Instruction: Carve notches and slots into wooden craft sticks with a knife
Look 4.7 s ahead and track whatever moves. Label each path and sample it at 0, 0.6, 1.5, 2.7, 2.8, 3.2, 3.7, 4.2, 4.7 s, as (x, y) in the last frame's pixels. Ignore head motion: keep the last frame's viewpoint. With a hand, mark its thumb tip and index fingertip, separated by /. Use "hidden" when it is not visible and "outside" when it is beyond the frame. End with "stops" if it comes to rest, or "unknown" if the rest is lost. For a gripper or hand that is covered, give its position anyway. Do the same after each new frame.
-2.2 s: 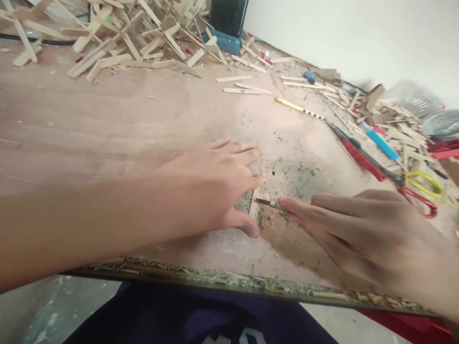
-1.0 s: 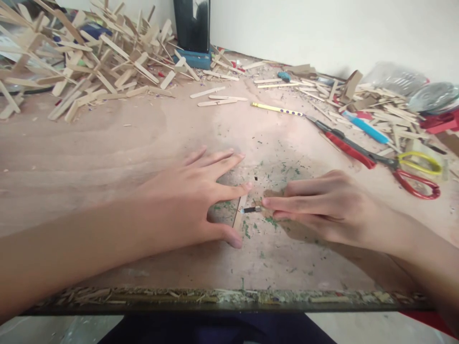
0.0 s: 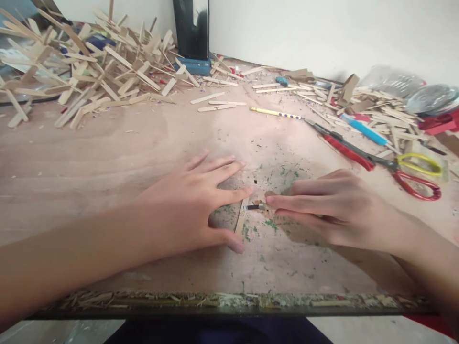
wooden-handled carving knife: (267, 207) (277, 203) (273, 204) (288, 183) (288, 184) (289, 181) (302, 171) (312, 175) (326, 204)
wooden craft stick: (242, 217) (251, 214) (249, 205) (252, 204) (252, 204) (255, 204) (255, 204) (252, 205) (252, 206)
left hand: (242, 246)/(251, 190) (216, 192)/(237, 204) (213, 190)/(227, 207) (212, 192)/(225, 207) (213, 191)/(226, 207) (217, 192)/(232, 208) (218, 190)/(231, 207) (234, 208)/(241, 223) (237, 217)/(251, 202)
right hand: (282, 210)/(265, 209) (283, 202)/(268, 201) (275, 207)/(260, 204) (289, 185)/(273, 187) (288, 184)/(272, 186) (289, 181)/(268, 177) (294, 170)/(280, 168) (290, 174)/(286, 180) (297, 205)/(310, 215)

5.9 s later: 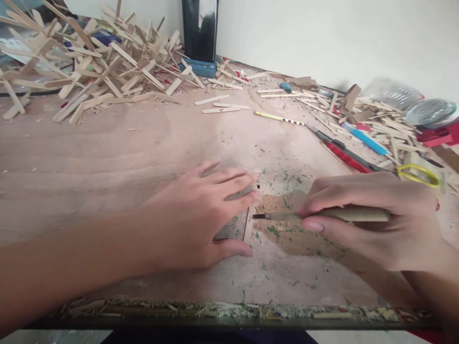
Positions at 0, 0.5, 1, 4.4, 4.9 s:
wooden-handled carving knife: (319, 216) (318, 218) (318, 220) (285, 223) (277, 224)
right hand: (295, 215)/(311, 230) (294, 218)/(309, 232) (294, 216)/(303, 233) (300, 224)/(269, 240) unknown

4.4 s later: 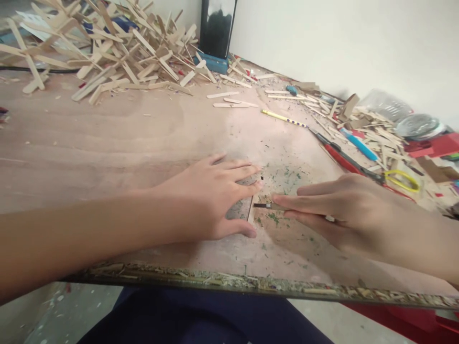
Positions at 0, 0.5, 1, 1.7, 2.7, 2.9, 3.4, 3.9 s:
wooden-handled carving knife: (285, 209) (279, 209) (272, 209) hidden (275, 214) (274, 213) (276, 211) (271, 211)

